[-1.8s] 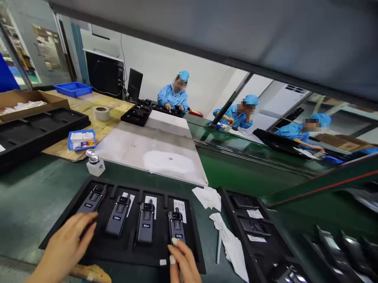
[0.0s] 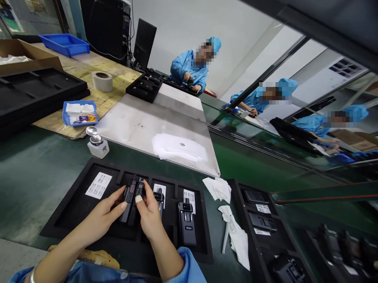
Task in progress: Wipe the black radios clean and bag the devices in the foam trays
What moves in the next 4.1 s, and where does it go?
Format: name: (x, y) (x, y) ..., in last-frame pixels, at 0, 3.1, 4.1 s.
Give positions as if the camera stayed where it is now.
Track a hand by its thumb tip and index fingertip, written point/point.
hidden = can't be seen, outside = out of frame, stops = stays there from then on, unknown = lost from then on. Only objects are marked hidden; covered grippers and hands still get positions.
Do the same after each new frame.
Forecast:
black radio: (128, 201) hidden (104, 180)
black radio: (136, 202) (145, 189) (129, 187)
right hand: (137, 195)/(143, 179) (149, 182)/(155, 169) (143, 188)/(150, 173)

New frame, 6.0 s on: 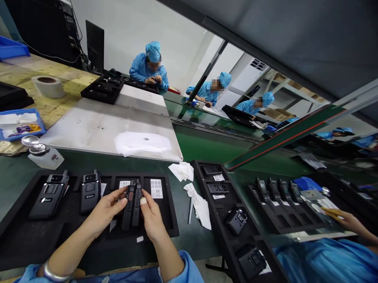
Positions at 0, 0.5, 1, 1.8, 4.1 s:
black radio: (128, 207) (129, 206) (132, 211) (129, 219) hidden
black radio: (136, 205) (137, 204) (142, 211) (140, 218) (146, 191)
left hand: (129, 197)/(130, 187) (129, 196)/(130, 188) (127, 222)/(130, 195) (126, 228)/(130, 200) unknown
right hand: (142, 196)/(138, 187) (141, 196)/(138, 187) (135, 227)/(141, 195) (132, 231)/(140, 200) (149, 184)/(147, 185)

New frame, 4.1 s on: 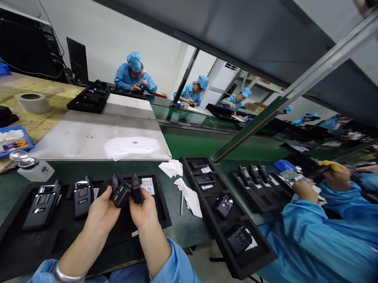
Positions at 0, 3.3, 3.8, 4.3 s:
black radio: (136, 189) hidden (150, 193) (150, 193)
small white wipe: (180, 184) hidden (157, 178) hidden
right hand: (139, 183)/(137, 184) (175, 169)/(172, 170) (160, 178)/(155, 177) unknown

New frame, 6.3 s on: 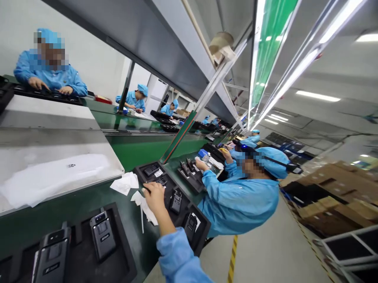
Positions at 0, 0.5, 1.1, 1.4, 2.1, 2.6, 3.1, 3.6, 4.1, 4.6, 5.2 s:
small white wipe: (139, 198) (139, 194) (104, 254) (105, 258) (115, 252) (108, 264) (101, 281) outside outside outside (56, 282)
right hand: (142, 191)/(140, 187) (142, 195)/(138, 196) (108, 272)/(100, 266) (151, 211)/(148, 205) (158, 202)/(158, 207) (117, 259)/(110, 264) (117, 249)/(116, 250) outside/(94, 281) outside outside (54, 280)/(61, 274)

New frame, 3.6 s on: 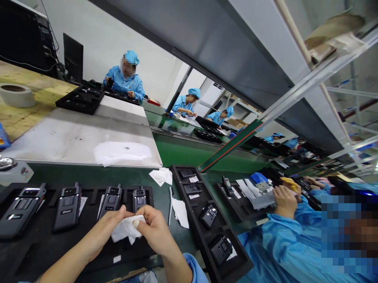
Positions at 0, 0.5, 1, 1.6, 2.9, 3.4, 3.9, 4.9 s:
black radio: (22, 211) (22, 211) (22, 211) (22, 211) (22, 211) (22, 211) (22, 211) outside
small white wipe: (127, 229) (123, 230) (111, 234) (118, 210) (21, 201) outside (17, 157) outside
left hand: (129, 206)/(140, 219) (119, 220)/(127, 202) (115, 231)/(122, 201) (92, 214)/(93, 201) outside unknown
right hand: (132, 223)/(137, 224) (130, 235)/(132, 235) (119, 219)/(117, 215) (119, 207)/(120, 208) (29, 200)/(14, 200) (3, 170)/outside (22, 159)/(15, 159) outside

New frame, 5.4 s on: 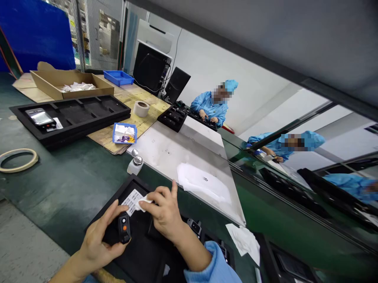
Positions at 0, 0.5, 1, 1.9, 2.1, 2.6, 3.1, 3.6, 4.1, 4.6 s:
black radio: (124, 228) (126, 229) (123, 213) (141, 198) stops
black radio: (160, 215) (160, 215) (160, 215) (165, 245) (171, 252) (157, 247) (152, 248) (165, 219) (171, 218) (171, 218)
black radio: (194, 229) (194, 229) (194, 229) (194, 229) (194, 229) (194, 229) (194, 229) (194, 229) (198, 238) (208, 280)
small white wipe: (142, 204) (137, 223) (164, 218) (177, 236) (181, 243) (172, 239) (174, 245) (206, 254) outside (218, 281)
left hand: (122, 229)/(114, 201) (123, 230)/(118, 203) (129, 213)/(122, 188) (166, 246)/(166, 213) (164, 252)/(167, 222) (154, 247)/(154, 217) (149, 251)/(150, 221) (169, 220)/(168, 193) (203, 236)/(203, 208) (195, 277)/(204, 244)
right hand: (146, 208)/(131, 209) (147, 223)/(132, 225) (170, 217)/(159, 218) (190, 235)/(178, 234) (187, 244)/(175, 247) (182, 243)/(171, 244) (183, 248)/(170, 249) (215, 256)/(200, 252) outside outside/(216, 280)

